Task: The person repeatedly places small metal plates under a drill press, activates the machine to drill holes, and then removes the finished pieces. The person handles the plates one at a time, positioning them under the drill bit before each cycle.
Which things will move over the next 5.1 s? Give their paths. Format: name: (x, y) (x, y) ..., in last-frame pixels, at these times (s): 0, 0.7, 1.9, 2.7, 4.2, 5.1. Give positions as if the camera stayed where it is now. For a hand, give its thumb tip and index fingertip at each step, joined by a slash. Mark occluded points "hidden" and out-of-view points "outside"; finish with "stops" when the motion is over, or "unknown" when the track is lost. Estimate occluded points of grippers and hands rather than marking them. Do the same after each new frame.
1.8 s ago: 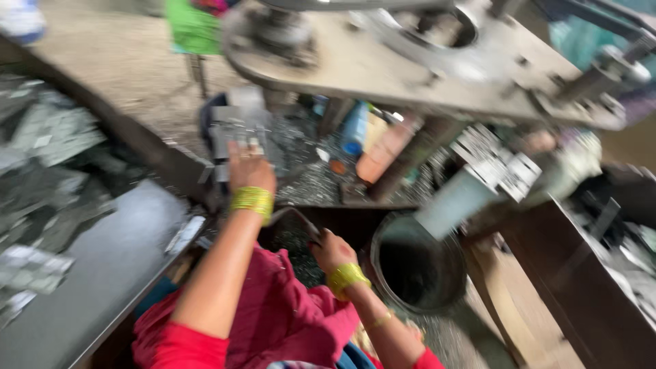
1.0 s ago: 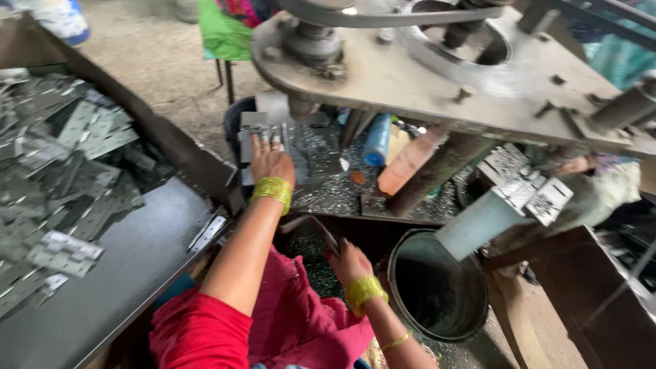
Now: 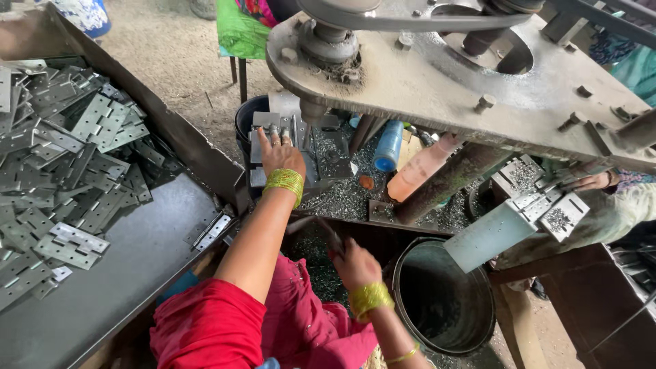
bent metal drill press lever: (326, 228) (329, 208) (318, 193) (322, 193) (311, 194) (311, 195)
shiny steel hinge plate: hidden hidden outside (7, 284) (2, 280) (2, 280)
bunch of steel hinge plates: hidden (23, 274) (25, 270) (89, 257) (89, 282) (86, 289)
left hand: (295, 152)/(290, 144) (232, 245)/(236, 232) (64, 276)/outside (112, 242)/(62, 231) (166, 247)/(164, 236) (186, 253)/(184, 242)
right hand: (331, 255)/(344, 254) (352, 229)/(359, 213) (365, 197)/(362, 193) (357, 198)/(359, 196) (340, 194)/(340, 189) (337, 198)/(338, 197)

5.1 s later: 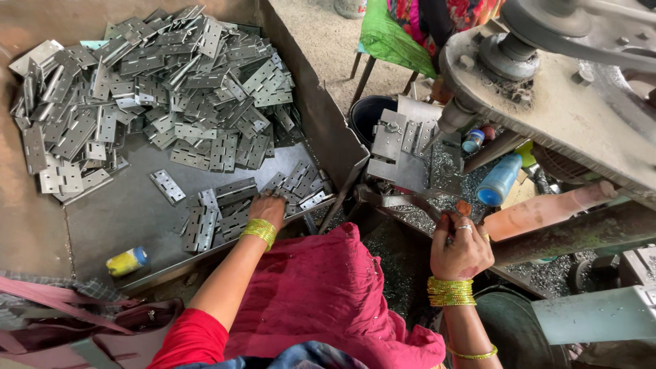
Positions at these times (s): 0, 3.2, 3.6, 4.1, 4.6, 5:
bent metal drill press lever: (422, 204) (412, 207) (415, 218) (412, 218) (411, 219) (410, 230)
steel hinge plate: (275, 189) (271, 199) (398, 183) (407, 168) (406, 160) (407, 154)
left hand: (280, 215)/(281, 205) (282, 209)/(286, 201) (391, 203)/(407, 191) (407, 193)/(397, 168) (407, 174)/(397, 160) (403, 174)/(395, 165)
right hand: (447, 216)/(449, 215) (437, 237)/(441, 220) (427, 253)/(435, 238) (408, 251)/(425, 224) (410, 252)/(427, 228) (416, 265)/(424, 262)

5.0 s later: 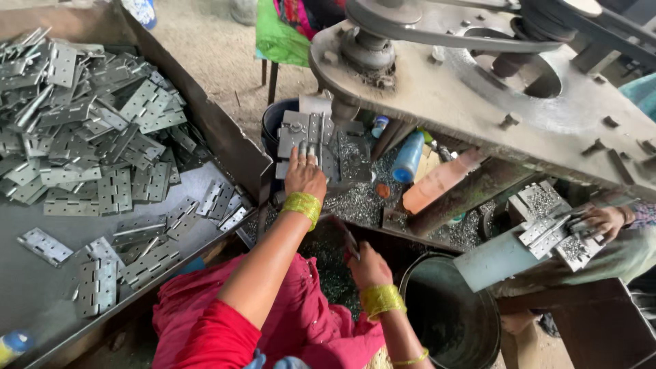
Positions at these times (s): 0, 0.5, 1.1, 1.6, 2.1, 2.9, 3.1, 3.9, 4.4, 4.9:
bent metal drill press lever: (340, 225) (344, 226) (341, 234) (339, 239) (339, 210) (337, 210) (339, 211) (339, 237) (341, 228) (342, 222)
steel hinge plate: (316, 154) (316, 149) (316, 140) (315, 132) (320, 104) (320, 104) (320, 104) (320, 104) hidden hidden
steel hinge plate: hidden hidden hidden hidden (316, 170) (319, 170) (320, 158) (321, 160) (320, 150) (321, 151)
left hand: (320, 174)/(312, 166) (319, 174)/(313, 171) (319, 154)/(314, 139) (319, 153)/(314, 142) (319, 199)/(316, 181) (315, 187)/(314, 174) (325, 176)/(316, 166) (321, 177)/(313, 170) (316, 170)/(312, 168) (315, 172)/(312, 174)
right hand: (352, 258)/(360, 252) (350, 253)/(361, 247) (346, 268)/(356, 263) (344, 273)/(354, 268) (351, 220)/(357, 207) (346, 221)/(355, 212) (344, 225)/(355, 216) (342, 265)/(352, 263) (349, 252)/(357, 249) (346, 250)/(359, 248)

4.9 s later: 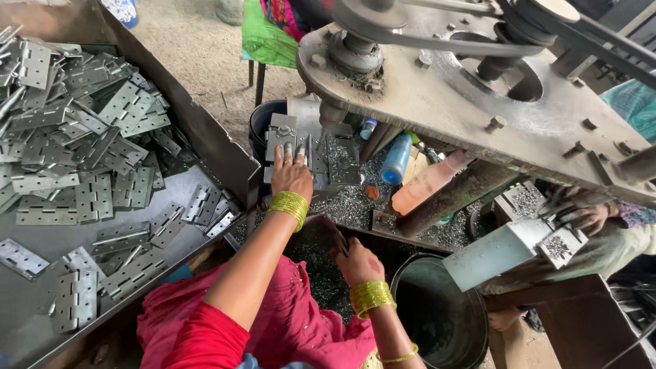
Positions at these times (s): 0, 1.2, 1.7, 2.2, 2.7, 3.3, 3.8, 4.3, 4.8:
left hand: (303, 175)/(300, 177) (308, 172)/(306, 167) (304, 165)/(303, 155) (304, 169)/(301, 164) stops
right hand: (335, 253)/(348, 251) (338, 266)/(349, 263) (338, 261)/(348, 258) (336, 257)/(346, 255) (340, 248)/(350, 248) (336, 252)/(348, 250) (337, 257)/(349, 254) stops

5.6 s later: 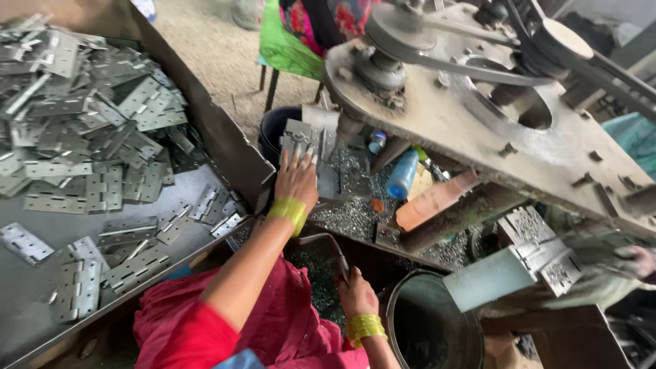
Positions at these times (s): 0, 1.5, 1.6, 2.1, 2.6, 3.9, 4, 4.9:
bent metal drill press lever: (334, 244) (334, 202) (334, 202) (330, 208) (330, 209) (333, 229) (332, 235) (335, 236)
steel hinge plate: hidden (135, 243) (137, 238) (113, 249) (129, 245) (318, 147) (317, 148) (318, 163)
bunch of steel hinge plates: (107, 264) (161, 232) (161, 230) (158, 232) (160, 227) stops
left hand: (313, 172)/(316, 153) (165, 253)/(145, 238) (171, 253)/(143, 233) (148, 253)/(121, 231) (145, 255)/(148, 249) (327, 186)/(313, 166) (323, 184)/(312, 169) (317, 183)/(312, 178)
right hand: (341, 277)/(351, 270) (373, 198)/(375, 196) (368, 201)/(370, 206) (360, 210)/(360, 210) (355, 213)/(359, 212) (341, 258)/(351, 238) (335, 264)/(348, 251) (342, 261)/(350, 259)

